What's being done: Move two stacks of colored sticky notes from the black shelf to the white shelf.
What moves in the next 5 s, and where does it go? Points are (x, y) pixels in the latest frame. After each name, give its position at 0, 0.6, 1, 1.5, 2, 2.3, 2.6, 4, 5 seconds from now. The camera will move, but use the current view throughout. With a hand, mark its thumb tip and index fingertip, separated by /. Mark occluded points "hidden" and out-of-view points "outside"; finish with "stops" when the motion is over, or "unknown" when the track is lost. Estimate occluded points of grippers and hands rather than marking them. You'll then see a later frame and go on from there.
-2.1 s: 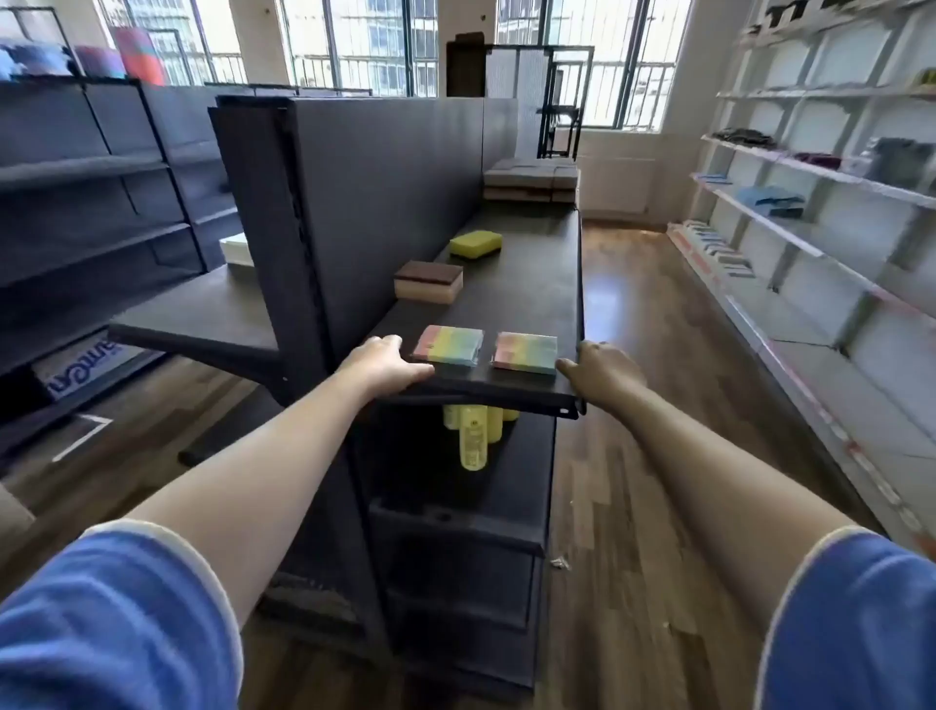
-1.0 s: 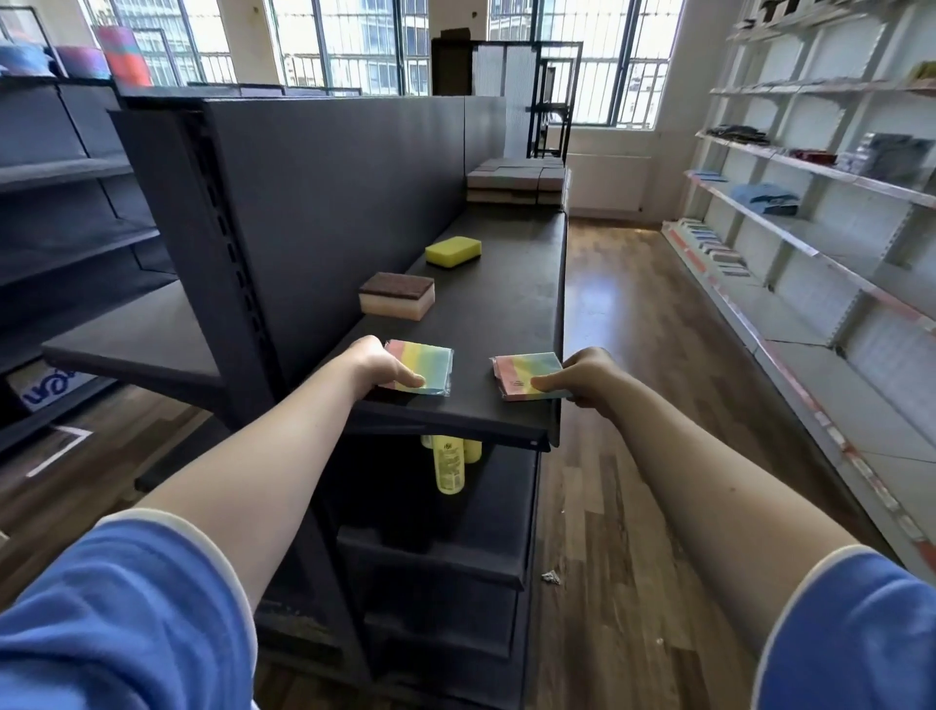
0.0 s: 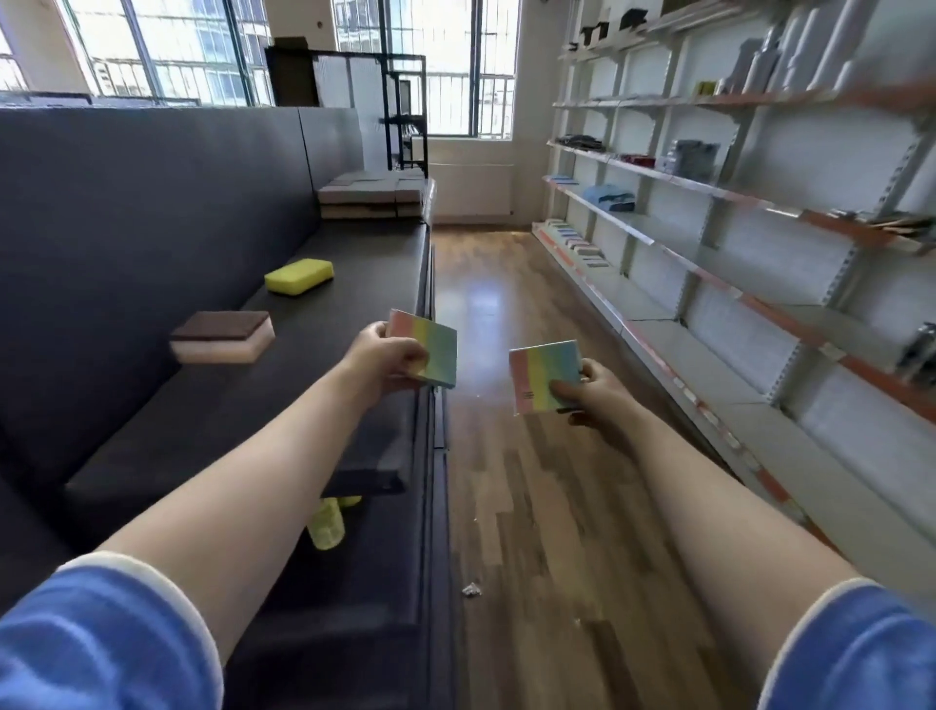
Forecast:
rainbow sticky note pad: (423, 348) (608, 337) (608, 313) (591, 268) (614, 241) (624, 223) (621, 214) (702, 164) (719, 175)
rainbow sticky note pad: (546, 376) (703, 340) (677, 320) (652, 273) (664, 243) (669, 224) (665, 215) (738, 171) (739, 179)
left hand: (423, 353)/(412, 336) (603, 340)/(598, 328) (604, 314)/(602, 310) (587, 269)/(587, 266) (611, 242)/(611, 241) (621, 225)/(622, 224) (620, 215)/(621, 215) (703, 166)/(705, 164) (720, 175)/(722, 174)
right hand: (551, 384)/(556, 371) (704, 346)/(704, 338) (680, 323)/(680, 325) (656, 276)/(652, 282) (666, 245)/(664, 250) (672, 227)/(671, 227) (667, 218)/(668, 218) (742, 175)/(745, 175) (742, 183)/(744, 184)

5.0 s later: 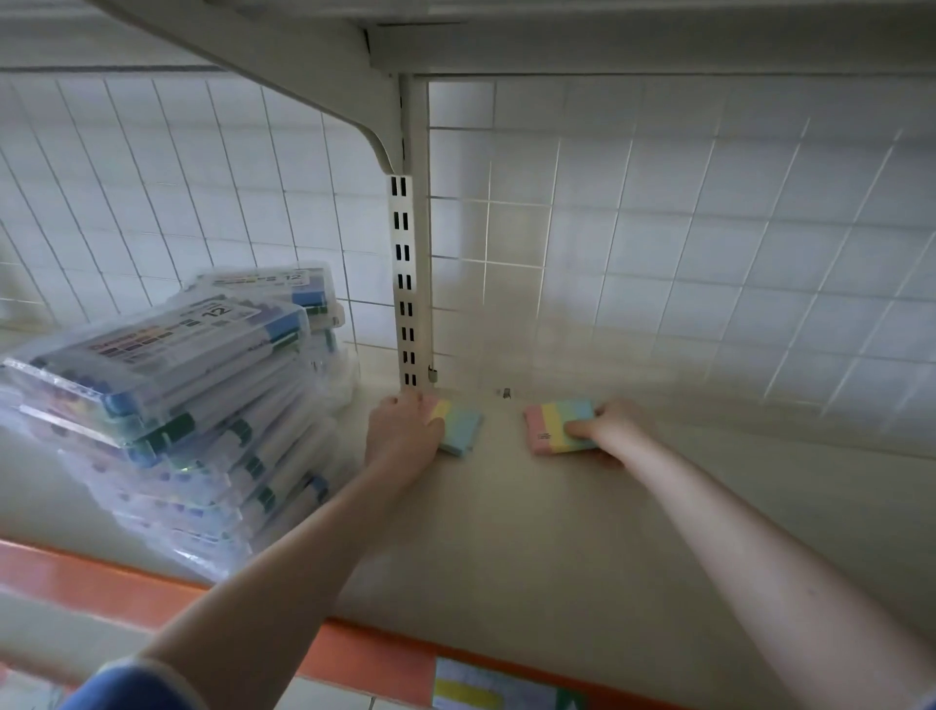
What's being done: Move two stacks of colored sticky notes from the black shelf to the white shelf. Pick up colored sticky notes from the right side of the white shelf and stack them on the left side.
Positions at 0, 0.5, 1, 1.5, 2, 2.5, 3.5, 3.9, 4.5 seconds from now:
rainbow sticky note pad: (450, 425) (452, 422) (465, 412) (465, 413) (465, 412) (455, 414) stops
rainbow sticky note pad: (562, 426) (563, 432) (584, 433) stops
left hand: (434, 412)/(420, 390) (466, 430)/(434, 387) (484, 420)/(440, 387) (487, 420)/(445, 387) (474, 426)/(440, 389) (634, 484)/(583, 441) outside outside outside
right hand: (566, 428)/(578, 432) (561, 446)/(569, 410) (581, 448)/(591, 411) (578, 448)/(588, 411) (678, 451)/(686, 437) (915, 533)/(914, 518) outside outside outside

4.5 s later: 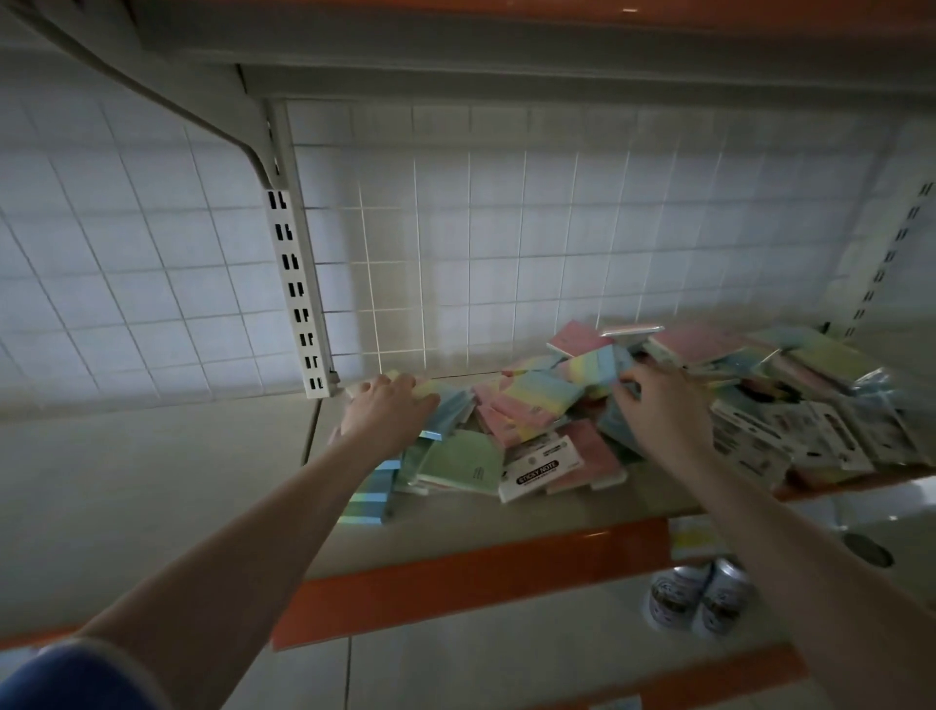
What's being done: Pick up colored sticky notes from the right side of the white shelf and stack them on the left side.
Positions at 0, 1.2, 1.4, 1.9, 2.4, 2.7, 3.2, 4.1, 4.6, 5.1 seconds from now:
rainbow sticky note pad: (439, 405) (401, 396) (393, 397) (393, 406) (291, 410) (62, 460) outside outside outside outside
rainbow sticky note pad: (538, 395) (529, 376) (531, 386) (545, 402) (461, 368) (284, 400) (5, 442) outside outside outside
left hand: (430, 392)/(412, 390) (388, 383)/(380, 375) (378, 382)/(370, 381) (376, 396)/(370, 394) (272, 394)/(267, 392) (55, 443)/(55, 444) outside outside outside outside
right hand: (614, 378)/(624, 375) (534, 388)/(537, 359) (534, 402)/(538, 334) (549, 402)/(547, 382) (466, 373)/(473, 358) (284, 408)/(292, 391) (2, 449)/(16, 431) outside outside outside

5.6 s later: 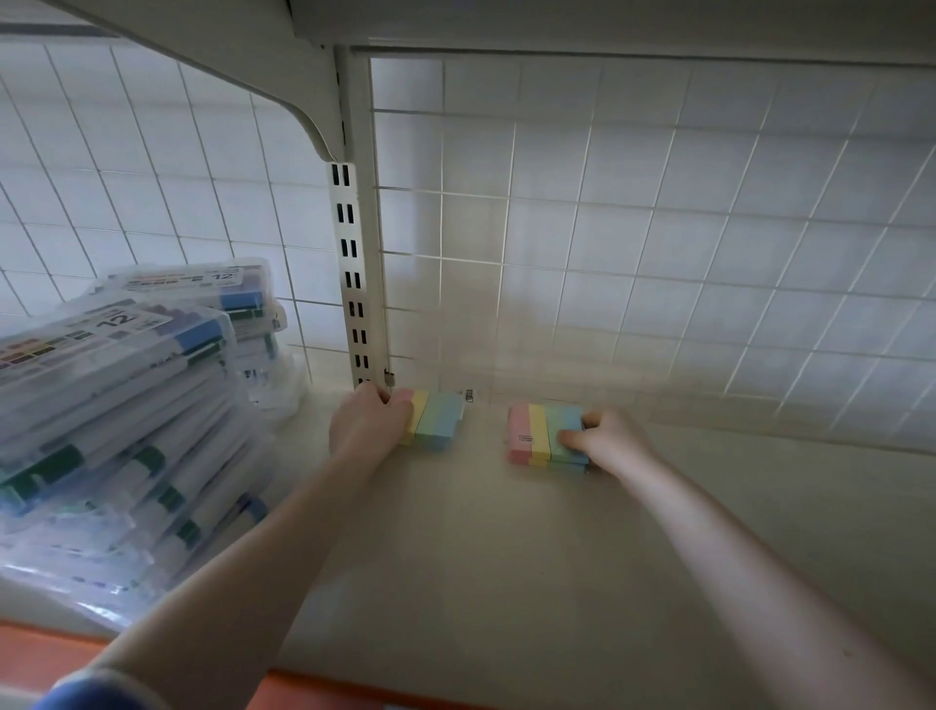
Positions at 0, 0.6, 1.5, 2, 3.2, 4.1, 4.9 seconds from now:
left hand: (403, 384)/(385, 394) (404, 385)/(387, 396) (759, 468)/(706, 434) outside/(929, 462) outside outside outside
right hand: (556, 435)/(560, 441) (576, 422)/(587, 450) outside outside outside outside outside

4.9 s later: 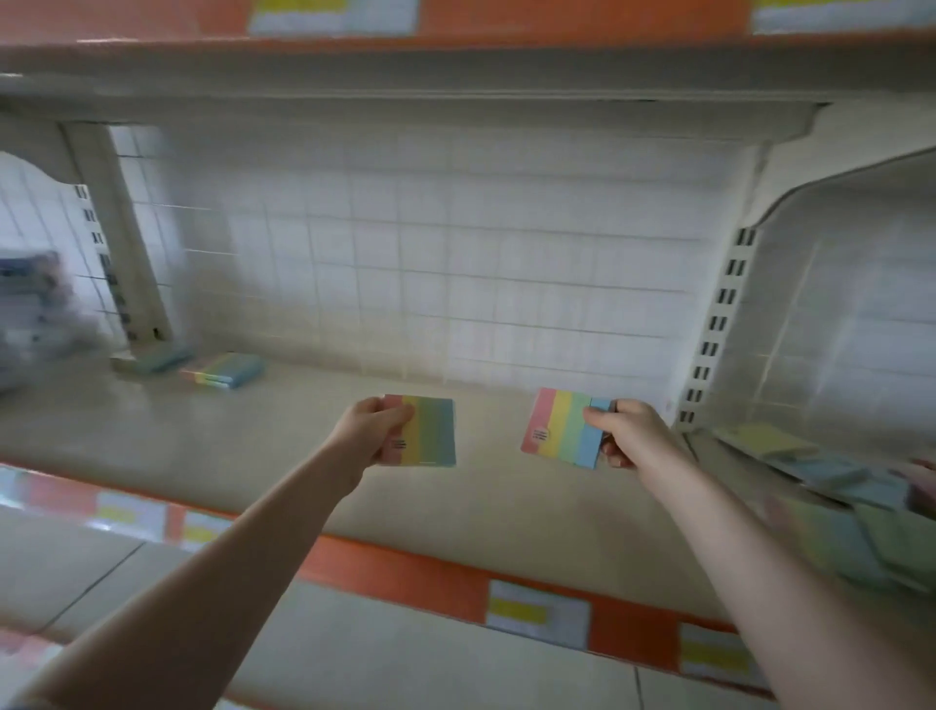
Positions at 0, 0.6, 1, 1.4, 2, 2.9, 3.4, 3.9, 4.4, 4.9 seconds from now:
rainbow sticky note pad: (418, 430) (225, 396) (145, 355) (109, 332) (126, 334) (146, 343) (121, 329) (104, 339) hidden hidden
rainbow sticky note pad: (567, 427) (357, 382) (281, 348) (225, 342) (233, 356) (235, 365) stops
left hand: (411, 409)/(409, 412) (236, 381)/(236, 383) (155, 338)/(156, 340) (134, 317)/(135, 320) (154, 323)/(155, 330) (156, 333)/(154, 341) (159, 328)/(159, 319) (270, 354)/(266, 338) (441, 395)/(430, 370) (616, 415)/(591, 381)
right hand: (583, 414)/(588, 423) (385, 377)/(383, 380) (308, 345)/(307, 347) (258, 343)/(253, 345) (259, 355)/(262, 357) (250, 352)/(267, 358) (306, 361)/(324, 364) (451, 410)/(475, 404) (659, 473)/(684, 464) outside

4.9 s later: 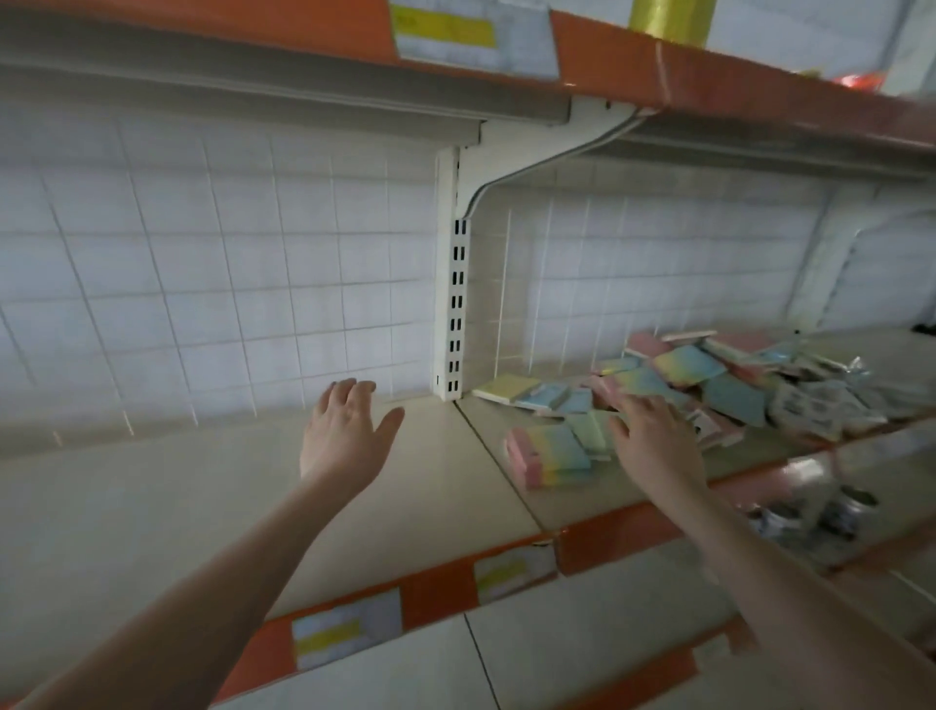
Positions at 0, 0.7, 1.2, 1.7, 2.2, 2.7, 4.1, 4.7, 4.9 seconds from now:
rainbow sticky note pad: (548, 448) (548, 448) (550, 449) (547, 445) (548, 436) (538, 421) outside outside outside
rainbow sticky note pad: (639, 386) (639, 386) (638, 390) (641, 394) (665, 393) (638, 391) outside outside outside
left hand: (396, 402)/(367, 376) (553, 386)/(517, 371) (548, 416)/(517, 422) (546, 436)/(521, 434) (525, 430)/(518, 419) (493, 393)/(498, 409) outside outside outside
right hand: (612, 416)/(617, 393) (696, 379)/(697, 378) (637, 393)/(647, 390) (644, 394)/(641, 372) (665, 381)/(665, 379) (649, 380)/(645, 375) outside/(9, 421) outside outside

